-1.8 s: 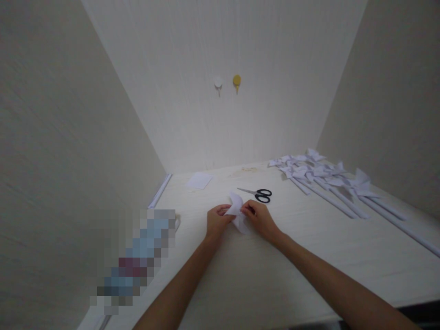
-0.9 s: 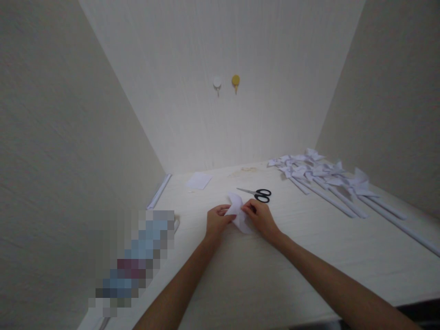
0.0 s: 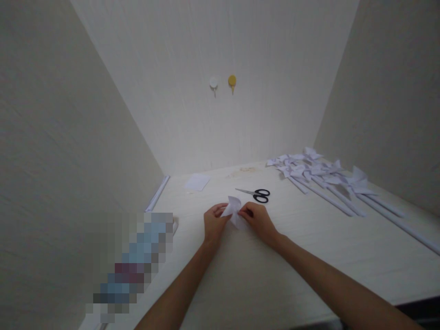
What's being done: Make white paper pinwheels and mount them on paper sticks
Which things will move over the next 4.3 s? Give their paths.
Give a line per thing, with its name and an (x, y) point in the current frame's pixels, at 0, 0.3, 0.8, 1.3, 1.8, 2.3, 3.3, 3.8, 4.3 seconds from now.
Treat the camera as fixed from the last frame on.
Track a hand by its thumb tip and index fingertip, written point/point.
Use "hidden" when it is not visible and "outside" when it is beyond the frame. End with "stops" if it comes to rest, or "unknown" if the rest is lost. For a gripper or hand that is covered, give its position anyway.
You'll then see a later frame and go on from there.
left hand: (233, 214)/(229, 205) (233, 212)/(229, 204) (235, 212)/(230, 204) (233, 211)/(228, 202) (234, 211)/(230, 203) (234, 213)/(231, 205) (233, 215)/(237, 205) stops

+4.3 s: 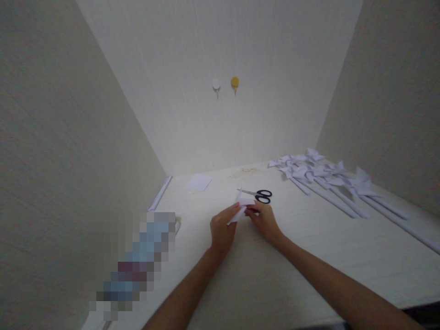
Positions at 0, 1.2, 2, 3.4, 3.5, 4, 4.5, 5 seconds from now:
left hand: (235, 217)/(243, 206) (235, 215)/(239, 201) (237, 213)/(245, 206) (235, 211)/(235, 200) (235, 211)/(235, 200) (234, 211)/(235, 204) (233, 211)/(234, 204) (235, 213)/(236, 215)

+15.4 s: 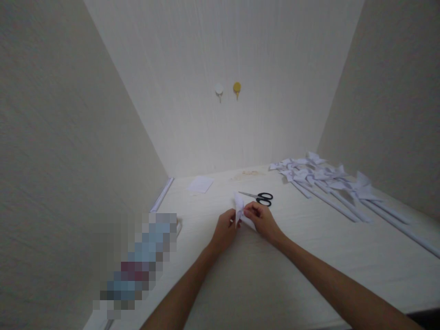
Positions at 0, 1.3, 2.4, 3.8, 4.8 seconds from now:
white paper pinwheel: (241, 211) (240, 211) (240, 211) (231, 208) (220, 203)
left hand: (240, 220)/(241, 224) (238, 215)/(239, 225) (238, 216)/(238, 225) (229, 214)/(232, 218) (222, 206)/(223, 209)
right hand: (245, 211)/(244, 214) (246, 212)/(242, 210) (246, 211)/(241, 212) (255, 201)/(253, 201) (257, 202)/(256, 201)

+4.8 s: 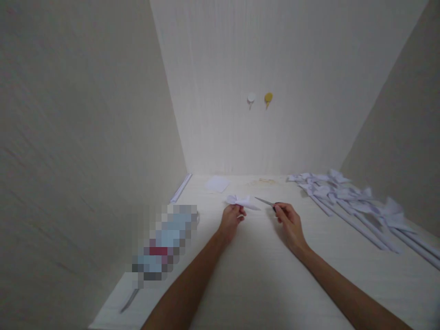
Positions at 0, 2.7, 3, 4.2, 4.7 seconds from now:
rolled white paper stick: (182, 188) (218, 181) (265, 199) (267, 203) (264, 205)
right hand: (278, 208)/(275, 207) (222, 189)/(219, 183) (262, 198)/(256, 200) (275, 213)/(270, 208) (276, 214)/(270, 205)

